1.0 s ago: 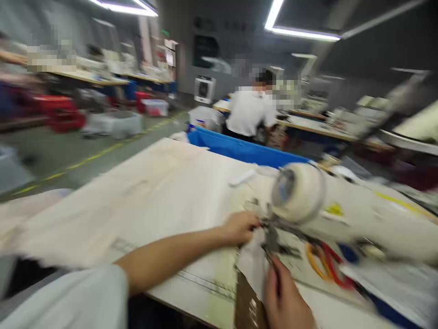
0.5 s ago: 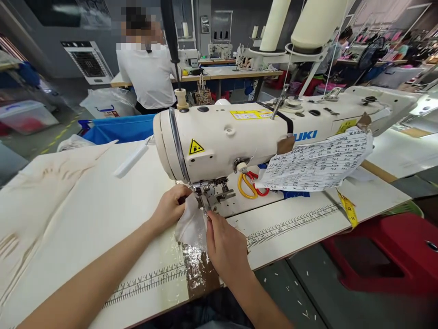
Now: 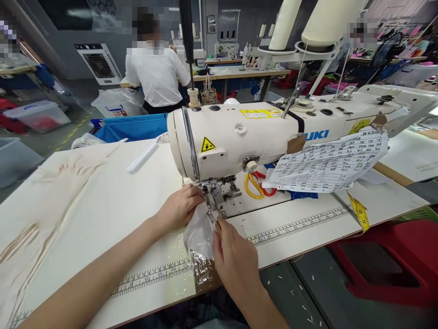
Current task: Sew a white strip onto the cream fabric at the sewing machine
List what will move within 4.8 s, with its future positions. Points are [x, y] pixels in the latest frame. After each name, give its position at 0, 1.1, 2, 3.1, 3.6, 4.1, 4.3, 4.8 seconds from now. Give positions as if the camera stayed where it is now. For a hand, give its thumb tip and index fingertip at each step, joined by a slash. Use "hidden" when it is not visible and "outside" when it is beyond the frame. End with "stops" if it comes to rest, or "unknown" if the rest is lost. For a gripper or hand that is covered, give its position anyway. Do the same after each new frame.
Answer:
sheer cream fabric piece: [200, 232] [215, 253] [212, 245] [206, 230] [199, 209] [192, 197] [191, 194] [189, 189]
wooden-handled awl: [214, 222] [232, 265] [224, 249] [226, 245] [246, 244] [246, 244] stops
left hand: [199, 201]/[205, 203] [203, 219]/[210, 203] [205, 229]/[213, 210] [209, 224]/[210, 208] stops
right hand: [222, 233]/[216, 222] [240, 278]/[225, 260] [234, 258]/[220, 250] [221, 248]/[215, 249] [234, 242]/[234, 239] [234, 242]/[233, 240] [234, 242]/[233, 240] [240, 242]/[243, 225]

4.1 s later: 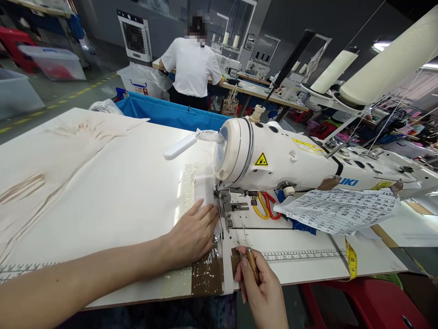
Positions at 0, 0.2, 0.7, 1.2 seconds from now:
sheer cream fabric piece: [205, 196] [205, 194] [204, 188] [204, 183]
wooden-handled awl: [250, 259] [251, 259] [250, 255] [220, 244]
left hand: [215, 233]/[220, 215] [215, 233]/[220, 215] [216, 231]/[220, 213] [212, 219]/[216, 208]
right hand: [242, 254]/[235, 250] [242, 254]/[235, 250] [247, 255]/[247, 239] [218, 240]/[210, 229]

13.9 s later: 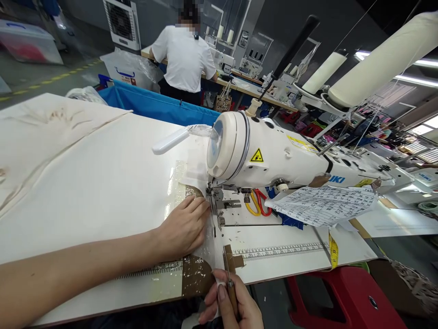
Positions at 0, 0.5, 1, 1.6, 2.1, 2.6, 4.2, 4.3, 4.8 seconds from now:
sheer cream fabric piece: [209, 233] [214, 237] [205, 240] [208, 228] [206, 228] [206, 226] [214, 239] [213, 239] [216, 248]
left hand: [205, 226]/[211, 212] [202, 213]/[208, 205] [199, 199]/[205, 201] [209, 199]/[206, 203] [207, 196]/[204, 202] [207, 195]/[204, 199] [192, 219]/[210, 208] [193, 212]/[211, 205] [195, 209]/[210, 203]

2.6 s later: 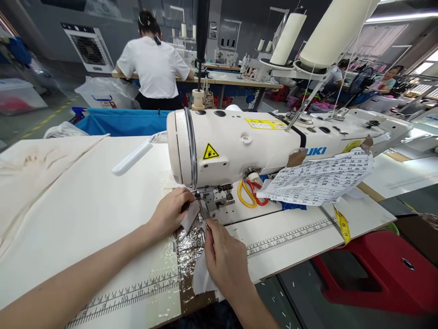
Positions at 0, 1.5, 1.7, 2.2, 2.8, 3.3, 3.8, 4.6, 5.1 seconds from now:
sheer cream fabric piece: [197, 234] [210, 245] [210, 245] [213, 254] [208, 279] [203, 267] [198, 261] [184, 273] [189, 242]
wooden-handled awl: [207, 224] hidden hidden hidden [229, 272] [221, 253] [214, 242] [198, 280] [208, 229]
left hand: [193, 201]/[192, 205] [184, 229]/[201, 213] [183, 222]/[201, 209] [185, 218]/[200, 208] [186, 213]/[198, 207] [188, 218]/[198, 205] [190, 219]/[199, 211] [192, 205]/[196, 207] [192, 202]/[193, 207]

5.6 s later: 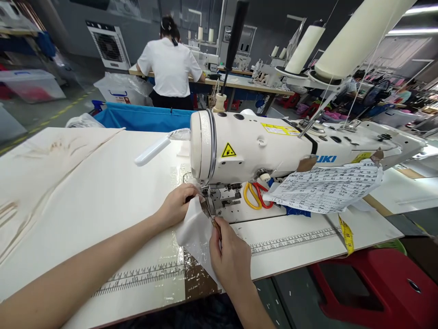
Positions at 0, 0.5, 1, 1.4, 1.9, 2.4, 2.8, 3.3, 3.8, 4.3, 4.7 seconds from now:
sheer cream fabric piece: [196, 234] [196, 234] [197, 233] [197, 232] [196, 232] [201, 259] [206, 266] [207, 263] [207, 261] [205, 248] [199, 233]
wooden-handled awl: [214, 224] [214, 223] [213, 222] [212, 219] [212, 220] [219, 266] [225, 276] [225, 263] [220, 254] [213, 243] [208, 231]
left hand: [200, 198]/[201, 203] [202, 199]/[200, 203] [199, 200]/[201, 200] [201, 198]/[200, 200] [202, 197]/[199, 202] [195, 208]/[207, 210] [200, 224]/[209, 210] [200, 225]/[210, 208] [202, 235]/[211, 216] [203, 232]/[211, 213] [197, 217]/[206, 203]
right hand: [220, 229]/[214, 219] [220, 226]/[213, 217] [217, 226]/[213, 216] [215, 227]/[212, 216] [216, 227]/[212, 217] [225, 270]/[215, 260] [235, 289]/[222, 271] [233, 275]/[223, 256] [230, 261]/[218, 247] [223, 253]/[211, 240] [219, 242]/[208, 232]

